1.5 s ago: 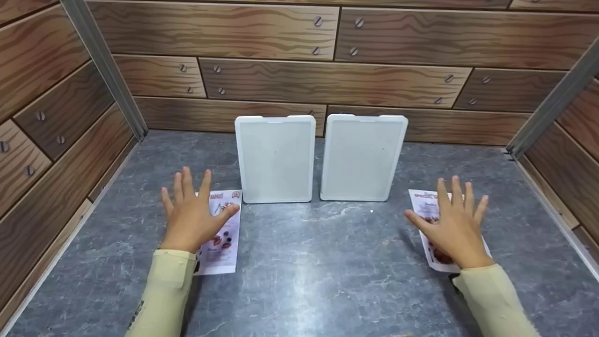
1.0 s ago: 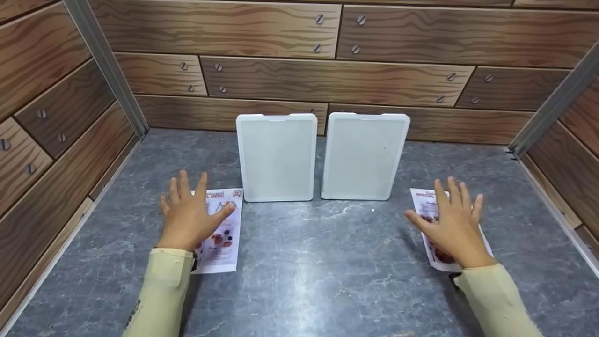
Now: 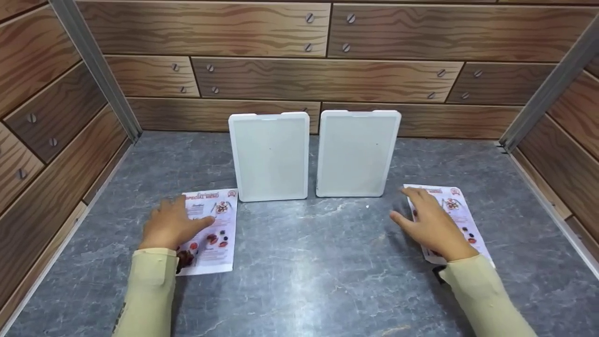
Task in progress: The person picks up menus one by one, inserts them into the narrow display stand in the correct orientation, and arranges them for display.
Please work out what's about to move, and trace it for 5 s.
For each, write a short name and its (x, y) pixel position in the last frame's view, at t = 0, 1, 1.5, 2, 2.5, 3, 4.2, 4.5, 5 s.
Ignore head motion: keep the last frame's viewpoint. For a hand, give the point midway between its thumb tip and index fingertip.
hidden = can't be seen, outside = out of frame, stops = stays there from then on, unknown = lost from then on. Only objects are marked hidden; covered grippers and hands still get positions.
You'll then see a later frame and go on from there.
left hand: (212, 211) (208, 226) (204, 227) (204, 228) (204, 229) (204, 227) (188, 226) (186, 224) (186, 219)
right hand: (401, 205) (346, 205) (345, 215) stops

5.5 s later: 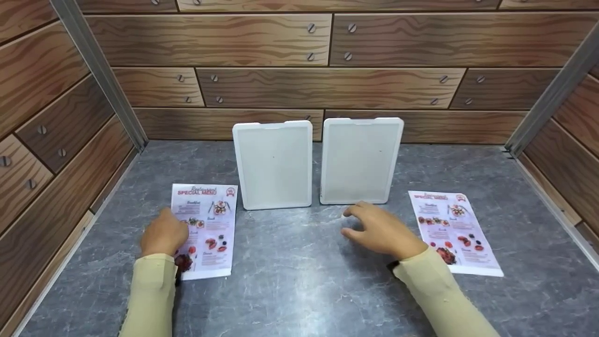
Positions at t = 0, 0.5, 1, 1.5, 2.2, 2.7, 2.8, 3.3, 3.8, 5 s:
printed paper menu: (203, 231) (203, 219) (200, 207) (201, 197) (243, 196) (299, 200) (308, 202) (318, 195) (321, 194) (320, 204)
left hand: (188, 223) (185, 211) (182, 199) (183, 189) (224, 187) (277, 188) (287, 189) (296, 192) (295, 197) (299, 201)
right hand: (350, 226) (350, 227) (350, 226) (350, 226) (350, 213) (346, 207) (345, 209) (351, 201) (357, 200) (356, 199)

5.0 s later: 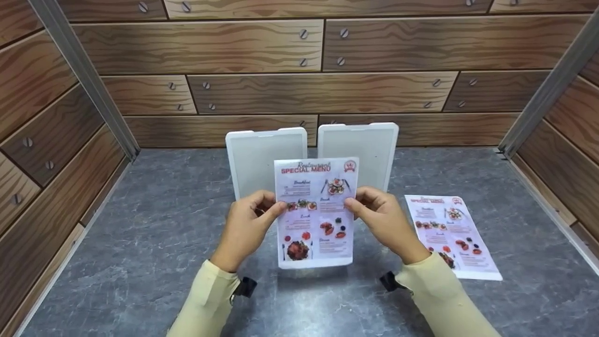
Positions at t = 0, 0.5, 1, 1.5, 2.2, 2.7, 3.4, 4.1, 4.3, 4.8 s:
printed paper menu: (316, 213) (323, 208) (324, 204) (324, 205) (326, 203) (336, 195) (342, 189) (347, 150) (349, 133) (351, 93)
left hand: (295, 209) (300, 214) (298, 212) (298, 212) (298, 212) (290, 205) (261, 188) (242, 165) (239, 166) (236, 166)
right hand: (353, 206) (359, 199) (359, 198) (360, 198) (363, 195) (372, 187) (377, 182) (383, 149) (385, 133) (386, 100)

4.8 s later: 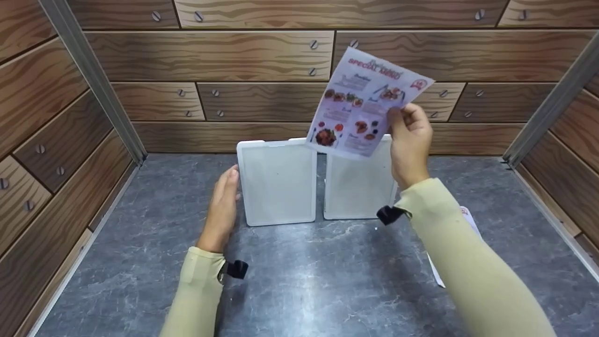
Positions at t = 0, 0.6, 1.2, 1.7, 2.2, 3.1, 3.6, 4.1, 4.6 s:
printed paper menu: (362, 106) (343, 84) (310, 89) (306, 95) (294, 96) (293, 93) (290, 98) (284, 93) (282, 99)
left hand: (246, 175) (248, 176) (248, 176) (247, 163) (264, 129) (267, 133) (262, 135) (259, 123) (259, 124)
right hand: (397, 113) (379, 89) (346, 88) (341, 93) (332, 93) (329, 93) (327, 97) (323, 95) (321, 100)

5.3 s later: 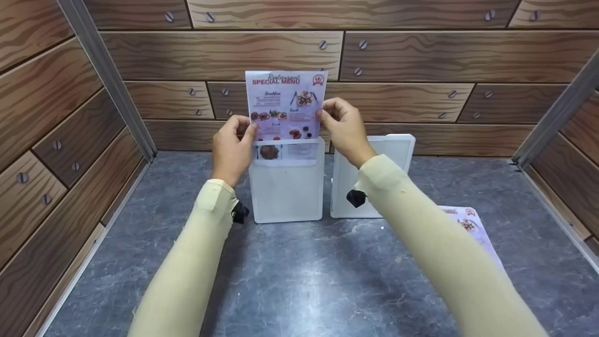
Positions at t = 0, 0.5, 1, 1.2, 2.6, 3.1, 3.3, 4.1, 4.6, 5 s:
printed paper menu: (285, 119) (289, 123) (287, 133) (287, 132) (286, 149) (286, 146) (287, 154) (287, 160) (287, 168) (287, 175)
right hand: (325, 118) (328, 115) (327, 123) (326, 119) (328, 128) (328, 122) (327, 126) (325, 127) (324, 133) (322, 140)

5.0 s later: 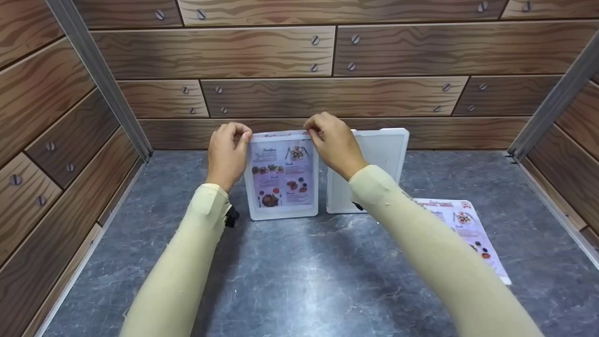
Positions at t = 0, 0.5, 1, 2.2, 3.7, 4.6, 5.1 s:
left hand: (261, 139) (261, 142) (267, 146) (279, 177) (282, 191) (265, 185) (253, 190)
right hand: (315, 136) (317, 139) (318, 141) (401, 176) (410, 195) stops

